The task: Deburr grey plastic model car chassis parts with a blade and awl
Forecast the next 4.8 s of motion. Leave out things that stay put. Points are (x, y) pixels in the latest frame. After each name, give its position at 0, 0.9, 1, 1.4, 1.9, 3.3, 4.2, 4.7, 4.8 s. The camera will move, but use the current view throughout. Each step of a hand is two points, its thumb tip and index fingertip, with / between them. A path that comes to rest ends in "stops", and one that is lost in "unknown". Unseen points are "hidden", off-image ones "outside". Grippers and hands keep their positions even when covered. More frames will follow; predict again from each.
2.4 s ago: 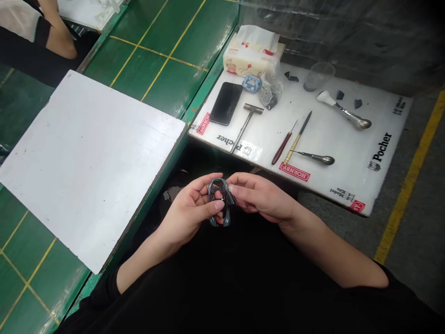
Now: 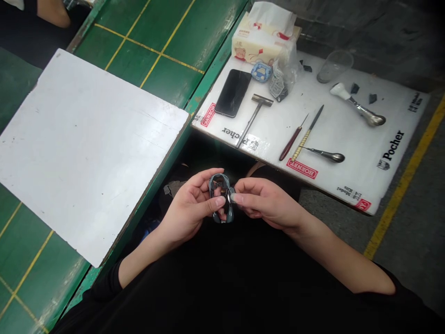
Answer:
grey model car body shell: (221, 198) (226, 201) (226, 201) (230, 206) (232, 201) (236, 188) (236, 195) (235, 199) (235, 199)
left hand: (228, 201)/(224, 171) (232, 199)/(230, 174) (233, 200)/(231, 175) (239, 212)/(239, 178) (234, 214)/(228, 195) (234, 205)/(232, 183) (231, 188)/(228, 189) (241, 211)/(235, 191) (240, 209)/(235, 190)
right hand: (229, 198)/(240, 204) (227, 201)/(234, 197) (229, 201)/(233, 194) (235, 192)/(235, 198) (245, 211)/(242, 209) (245, 168)/(246, 177) (245, 173)/(245, 182) (235, 178)/(239, 188) (235, 178)/(239, 188)

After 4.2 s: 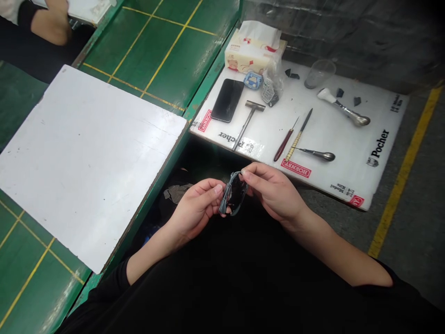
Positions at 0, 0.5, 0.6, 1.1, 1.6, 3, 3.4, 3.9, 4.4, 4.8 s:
left hand: (228, 188)/(225, 189) (237, 209)/(232, 191) (237, 207)/(232, 190) (225, 194)/(227, 182) (228, 198)/(228, 183) (230, 198)/(225, 185) (230, 199)/(225, 185) (228, 195)/(225, 184) (238, 207)/(232, 186) (230, 206)/(218, 195)
right hand: (240, 172)/(241, 181) (231, 177)/(236, 188) (231, 178)/(236, 188) (235, 188)/(232, 175) (234, 189)/(235, 191) (230, 198)/(240, 200) (229, 198)/(239, 200) (235, 190)/(237, 194) (238, 187)/(240, 190) (236, 201)/(238, 200)

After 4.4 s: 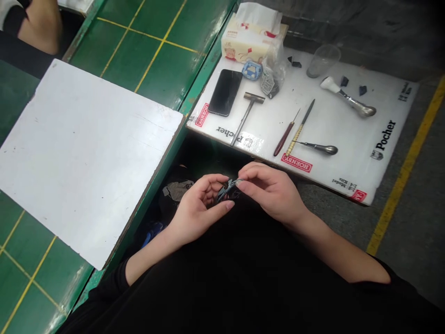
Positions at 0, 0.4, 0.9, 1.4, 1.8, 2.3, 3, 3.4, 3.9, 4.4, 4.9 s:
left hand: (235, 205)/(229, 183) (227, 203)/(215, 192) (225, 208)/(212, 200) (222, 188)/(218, 187) (227, 189)/(222, 189) (235, 203)/(223, 187) (233, 205)/(231, 185) (225, 188)/(223, 179) (227, 188)/(229, 186) (226, 192)/(226, 181) (227, 185)/(220, 188)
right hand: (235, 184)/(237, 187) (234, 199)/(235, 197) (233, 204)/(232, 202) (238, 180)/(241, 185) (237, 178)/(240, 183) (227, 184)/(230, 179) (236, 168)/(240, 183) (236, 169)/(240, 184) (237, 167)/(242, 185) (239, 164)/(244, 182) (234, 171)/(244, 189)

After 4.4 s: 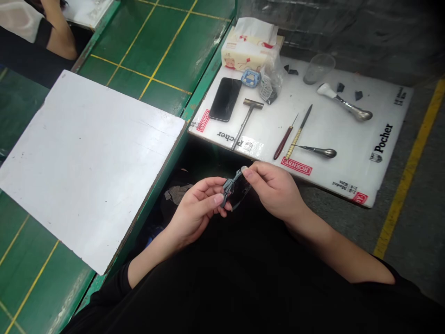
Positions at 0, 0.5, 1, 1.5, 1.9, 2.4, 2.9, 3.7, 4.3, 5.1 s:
grey model car body shell: (234, 188) (231, 194) (233, 197) (230, 194) (227, 195) (227, 195) (222, 196) (226, 198) stops
left hand: (227, 195)/(227, 184) (228, 188)/(221, 191) (230, 191)/(226, 191) (229, 192)/(226, 185) (234, 200)/(228, 190) (231, 199)/(226, 189) (225, 194)/(222, 187) (234, 210)/(227, 196) (235, 217)/(227, 199) (229, 197)/(227, 191)
right hand: (239, 168)/(245, 185) (234, 174)/(245, 191) (231, 174)/(242, 191) (232, 176)/(237, 188) (230, 181)/(229, 179) (232, 183)/(229, 179) (230, 192)/(227, 180) (230, 189)/(232, 186) (234, 198)/(232, 190) (236, 192)/(231, 184)

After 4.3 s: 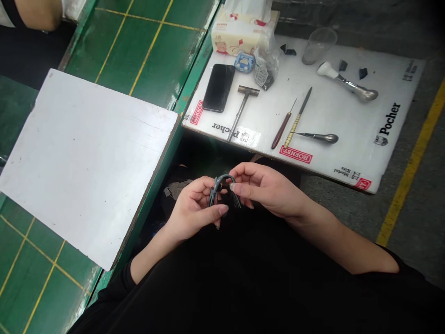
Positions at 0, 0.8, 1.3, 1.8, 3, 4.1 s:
grey model car body shell: (222, 191) (221, 192) (230, 186) (228, 184) (228, 189) (232, 186)
left hand: (230, 210)/(222, 193) (222, 190)/(222, 185) (230, 194)/(227, 181) (222, 185)/(221, 176) (222, 185)/(223, 182) (224, 204)/(225, 183)
right hand: (227, 191)/(227, 183) (229, 185)/(225, 177) (235, 176)/(243, 185) (238, 175)/(245, 187) (234, 172)/(238, 184) (248, 179)/(246, 187)

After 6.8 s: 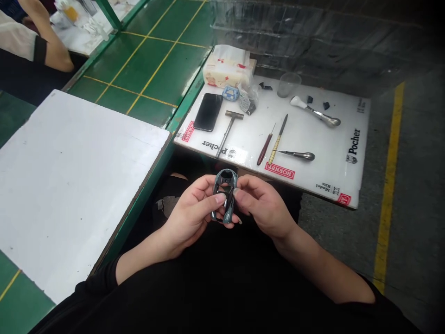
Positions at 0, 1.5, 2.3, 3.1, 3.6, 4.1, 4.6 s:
grey model car body shell: (225, 196) (217, 207) (221, 205) stops
left hand: (230, 193)/(227, 185) (220, 208)/(218, 201) (218, 206)/(220, 197) (217, 204)/(219, 197) (222, 212)/(218, 197) stops
right hand: (230, 192)/(235, 197) (224, 209)/(223, 203) (232, 202)/(227, 200) (233, 201)/(225, 198) (232, 201)/(225, 197) (234, 201)/(227, 199) (234, 202)/(229, 199)

